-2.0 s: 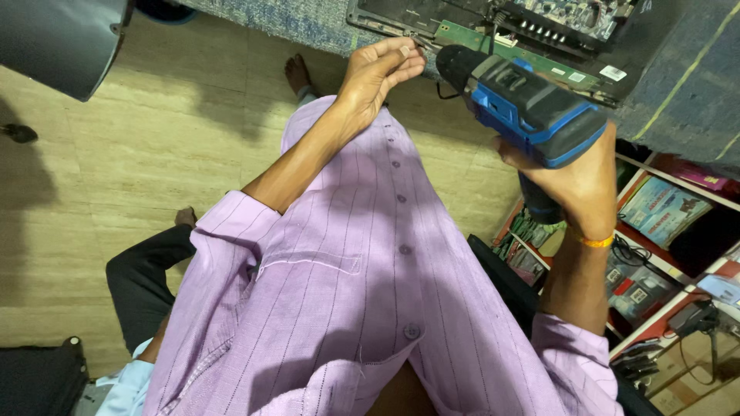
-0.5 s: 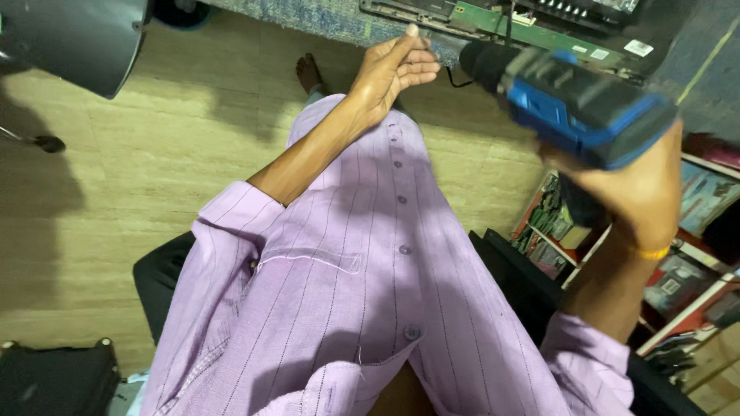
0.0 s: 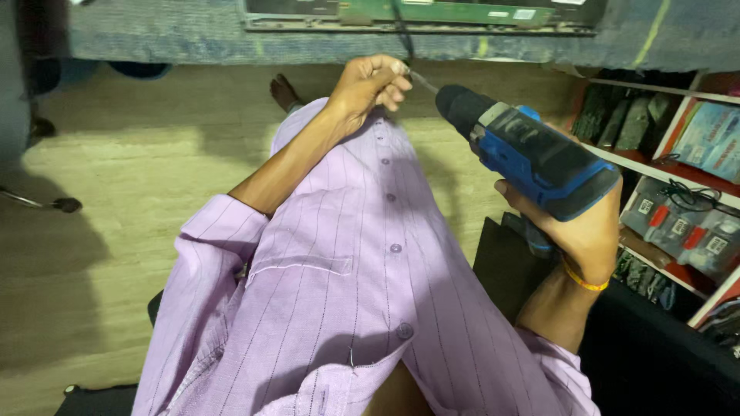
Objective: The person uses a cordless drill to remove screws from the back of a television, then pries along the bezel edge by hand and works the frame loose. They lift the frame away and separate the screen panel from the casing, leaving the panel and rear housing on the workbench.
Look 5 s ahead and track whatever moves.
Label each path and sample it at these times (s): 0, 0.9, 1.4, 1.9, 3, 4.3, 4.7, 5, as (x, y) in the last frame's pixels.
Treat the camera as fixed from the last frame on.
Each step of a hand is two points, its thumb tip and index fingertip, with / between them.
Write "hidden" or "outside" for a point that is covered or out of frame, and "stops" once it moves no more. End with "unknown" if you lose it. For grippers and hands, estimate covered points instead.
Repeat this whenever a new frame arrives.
blue and black cordless drill: (534, 159) (525, 90) (523, 76) (528, 28) (608, 99) (621, 69) (601, 19) (624, 28)
left hand: (397, 64)/(404, 73) (388, 51)/(398, 36) (397, 48)/(404, 30) (401, 57)/(416, 56) (460, 39)/(469, 32) (460, 31)/(472, 26) (464, 43)/(479, 37) (453, 43)/(468, 38)
right hand: (500, 189)/(530, 131) (493, 126)/(514, 93) (498, 110)/(511, 68) (518, 79)/(536, 15) (574, 131)/(599, 89) (596, 107)/(620, 45) (603, 62)/(615, 8) (615, 77)/(631, 14)

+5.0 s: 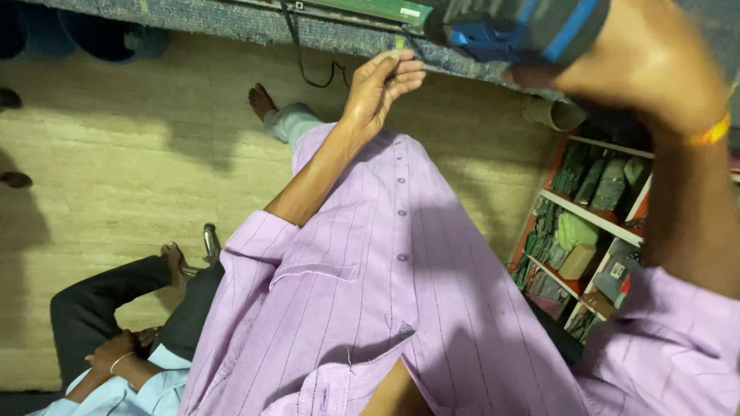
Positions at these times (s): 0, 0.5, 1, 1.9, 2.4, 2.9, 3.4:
blue and black cordless drill: (520, 29) (569, 132) (591, 136) (575, 61) (621, 137) (605, 84) (595, 49)
left hand: (393, 55)/(411, 54) (420, 49)/(429, 51) (451, 57)/(468, 64) (459, 66)/(473, 66) (467, 46)/(481, 66) (470, 75)/(481, 80) (411, 29)/(457, 50)
right hand: (515, 84)/(527, 15) (527, 167)/(555, 111) (543, 160)/(572, 133) (572, 100)/(592, 67) (575, 169)/(617, 110) unknown

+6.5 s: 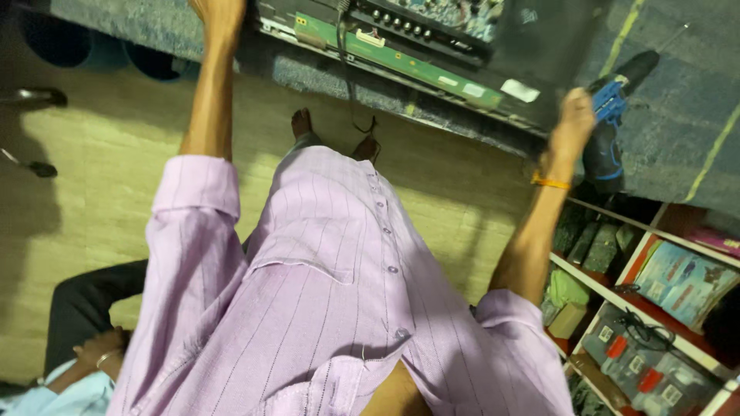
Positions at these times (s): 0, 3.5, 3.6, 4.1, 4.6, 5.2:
long green circuit board: (399, 62) (399, 62) (399, 62) (399, 62) (399, 62) (382, 69)

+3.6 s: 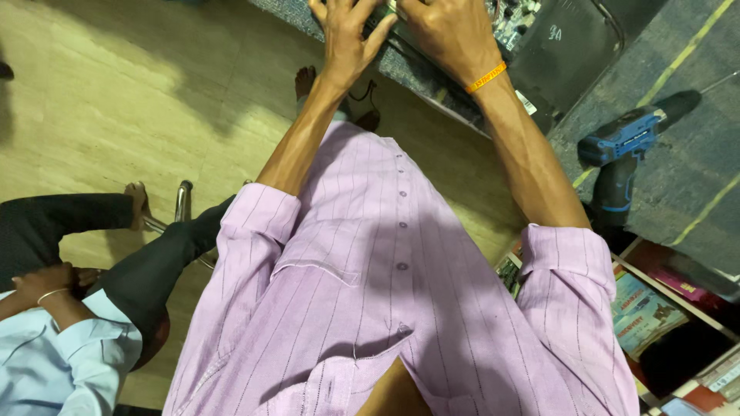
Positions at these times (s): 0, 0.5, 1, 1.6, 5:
long green circuit board: (441, 43) (441, 43) (441, 43) (423, 43) hidden
right hand: (414, 9)/(410, 5) (417, 14)/(403, 3) (500, 103)/(511, 88) (461, 101)/(480, 95) outside

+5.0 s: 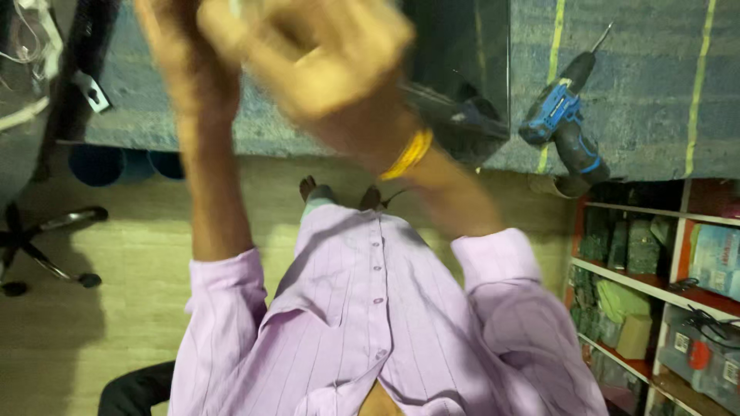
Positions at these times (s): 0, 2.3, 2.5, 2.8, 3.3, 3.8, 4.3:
black flat-screen television: (428, 64) (428, 64) (428, 64) (412, 82) (424, 79) (430, 83) (423, 84)

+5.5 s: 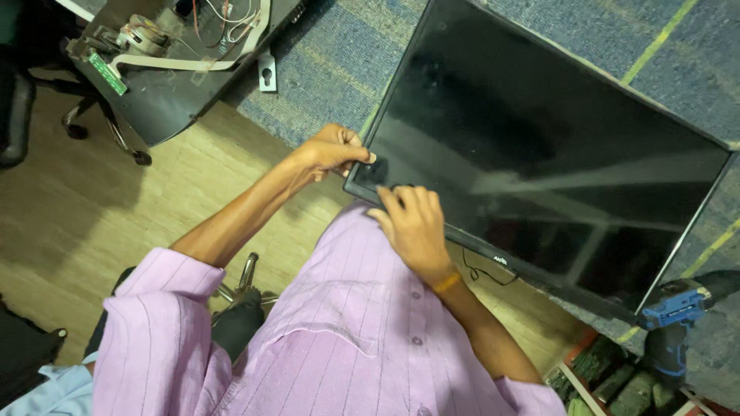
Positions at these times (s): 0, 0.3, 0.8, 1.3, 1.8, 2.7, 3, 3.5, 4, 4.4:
left hand: (371, 155)/(351, 155) (380, 148)/(358, 148) (388, 129)/(370, 125) (389, 128)/(373, 128) (390, 131)/(369, 127) (416, 85)/(397, 85) (425, 77)/(407, 76) (422, 80)/(405, 82) (419, 89)/(395, 83) (415, 99)/(392, 97)
right hand: (372, 213)/(381, 188) (352, 195)/(359, 181) (354, 188)/(360, 170) (354, 190)/(359, 170) (354, 194)/(360, 172) (359, 162)/(371, 154) (360, 161)/(373, 153) (362, 160)/(370, 156) (362, 158)/(367, 159) (362, 154)/(366, 163)

